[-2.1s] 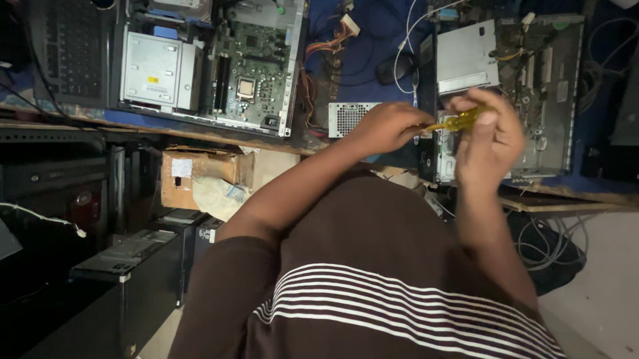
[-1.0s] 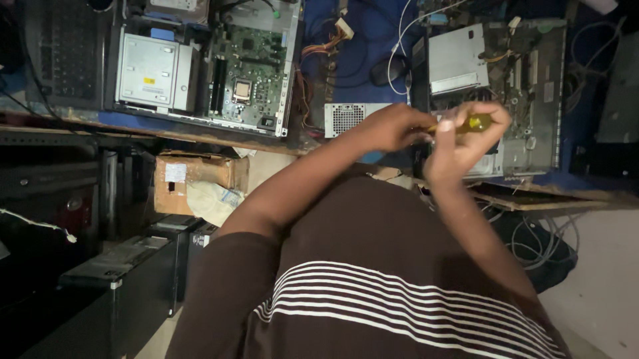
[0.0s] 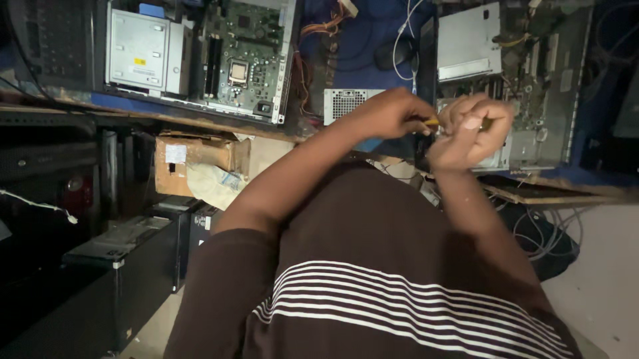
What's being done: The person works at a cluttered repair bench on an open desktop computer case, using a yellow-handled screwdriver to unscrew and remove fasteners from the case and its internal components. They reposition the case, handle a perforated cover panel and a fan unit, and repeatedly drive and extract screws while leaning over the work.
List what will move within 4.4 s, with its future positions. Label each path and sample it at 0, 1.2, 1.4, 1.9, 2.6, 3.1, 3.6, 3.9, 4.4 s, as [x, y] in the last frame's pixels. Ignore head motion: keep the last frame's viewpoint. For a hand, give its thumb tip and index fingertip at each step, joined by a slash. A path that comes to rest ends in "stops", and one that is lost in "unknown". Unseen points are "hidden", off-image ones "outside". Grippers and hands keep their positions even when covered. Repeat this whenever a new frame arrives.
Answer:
yellow-handled screwdriver: [452, 123] [475, 137] [459, 136] [469, 143] [511, 155] [484, 181] [472, 166] [468, 178] [462, 173]
grey power supply with perforated grille: [357, 106] [357, 106] [357, 106] [357, 106] [357, 106] [377, 113] [376, 117] stops
left hand: [426, 134]/[436, 122] [434, 142]/[452, 137] [432, 143]/[439, 141] [439, 152]/[446, 143] [414, 108]/[424, 99] [379, 147]/[382, 105] [367, 143]/[387, 107] [369, 153]/[387, 107] [371, 154]/[383, 109]
right hand: [472, 115]/[474, 114] [540, 144]/[492, 145] [513, 131]/[486, 156] [472, 130]/[500, 136] [622, 167]/[580, 194] [568, 208]/[533, 219] [532, 178]/[512, 200] [536, 199]/[517, 208] [514, 195]/[504, 206]

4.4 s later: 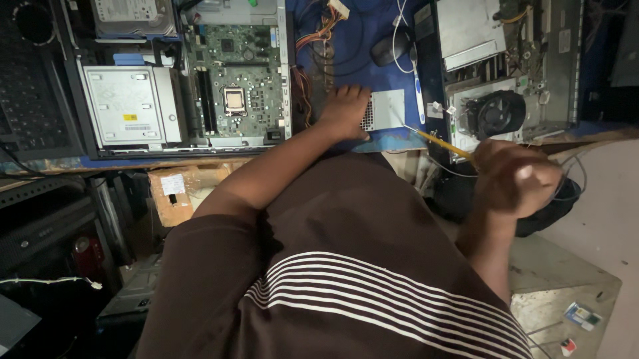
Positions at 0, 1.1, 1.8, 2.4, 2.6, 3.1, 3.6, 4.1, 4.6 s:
yellow-handled screwdriver: [469, 156] [484, 141] [489, 127] [490, 139] [495, 122] [493, 125] [495, 128] [507, 137] [511, 169]
left hand: [365, 140]/[369, 92] [463, 146]/[464, 133] [458, 142]/[467, 124] [451, 140]/[466, 134] [456, 128]/[468, 118] [447, 127]/[465, 117] [405, 118]/[419, 104] [397, 123]/[401, 116] [398, 122]/[403, 115]
right hand: [525, 172]/[515, 181] [544, 137]/[523, 137] [566, 101]/[532, 117] [575, 133]/[517, 161] [586, 114]/[529, 122] [563, 141]/[544, 112] [568, 141]/[560, 121] [588, 165]/[584, 142] [591, 202]/[584, 178]

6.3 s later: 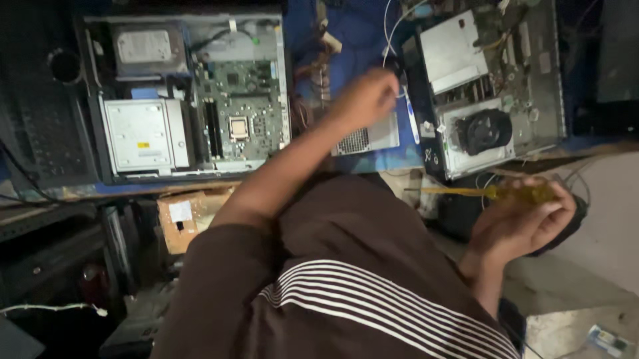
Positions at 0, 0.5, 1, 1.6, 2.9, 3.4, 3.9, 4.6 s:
yellow-handled screwdriver: [486, 192] [478, 185] [479, 190] [485, 138] [434, 109] [429, 110] [421, 115] [419, 96]
right hand: [558, 208]/[549, 191] [545, 194]/[541, 182] [541, 194]/[526, 177] [531, 146]/[522, 119] [429, 115]/[440, 100] [425, 116]/[428, 104] [444, 100]/[427, 120] [437, 57]/[417, 93]

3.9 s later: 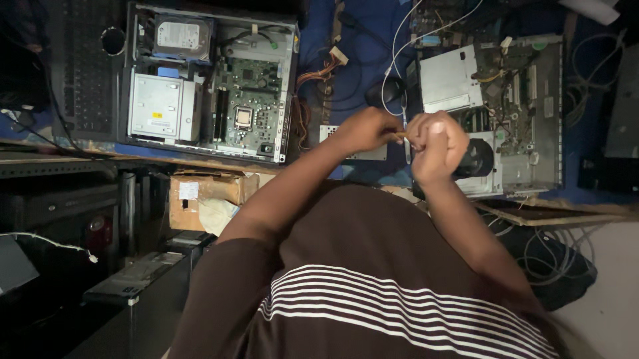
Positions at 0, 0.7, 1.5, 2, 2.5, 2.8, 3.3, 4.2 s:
yellow-handled screwdriver: [416, 135] [415, 114] [423, 114] [421, 124] [425, 119] [424, 114] [422, 114] [431, 120]
left hand: [398, 141]/[400, 134] [409, 130]/[414, 121] [414, 128]/[418, 116] [417, 135]/[419, 127] [417, 130]/[415, 120] [413, 130]/[418, 116] [415, 131]/[411, 111] [416, 134]/[419, 118]
right hand: [439, 123]/[423, 140] [435, 81]/[414, 112] [452, 77]/[434, 97] [437, 112]/[451, 136] [432, 107]/[458, 100] [461, 105]/[445, 95] [422, 119]/[446, 106] [416, 124]/[431, 106]

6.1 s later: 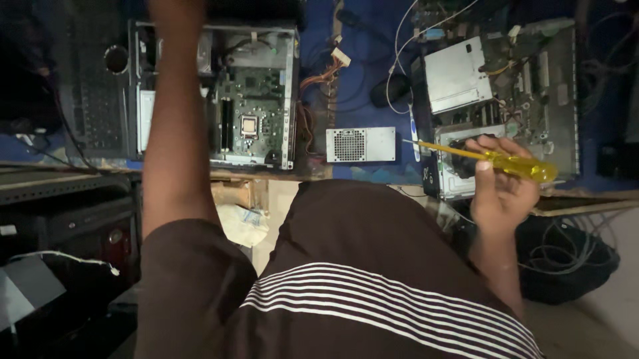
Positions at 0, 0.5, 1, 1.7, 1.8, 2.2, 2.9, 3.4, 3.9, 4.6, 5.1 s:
yellow-handled screwdriver: [484, 158] [485, 168] [480, 182] [469, 179] [468, 175] [456, 148] [449, 140] [450, 142] [446, 139] [434, 147] [449, 128]
right hand: [484, 162]/[504, 140] [481, 171]/[500, 151] [477, 186]/[492, 173] [475, 186]/[494, 179] [475, 182]/[494, 174] [458, 149]/[472, 143] [449, 138]/[457, 130] [449, 140]/[459, 132] [443, 140]/[447, 131] [472, 148]/[453, 153] [491, 101]/[474, 143]

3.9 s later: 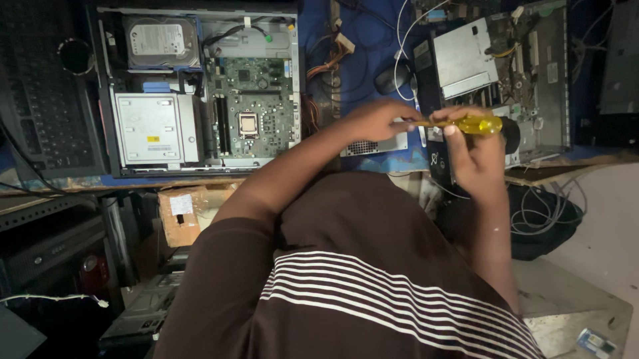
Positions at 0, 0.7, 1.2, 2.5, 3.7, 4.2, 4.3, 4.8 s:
yellow-handled screwdriver: [451, 124] [445, 133] [458, 113] [435, 111] [430, 112] [421, 122] [421, 128] [430, 113]
left hand: [413, 128]/[421, 121] [418, 137]/[423, 128] [430, 125]/[433, 118] [399, 121]/[404, 108] [391, 120]/[394, 112] [398, 127]/[399, 113] [395, 132]/[402, 118] [403, 122]/[406, 107]
right hand: [448, 125]/[453, 115] [488, 133]/[462, 138] [507, 84]/[480, 126] [413, 110]/[450, 91] [443, 94]/[436, 117] [431, 114]/[435, 130] [436, 124]/[445, 137] [398, 110]/[433, 98]

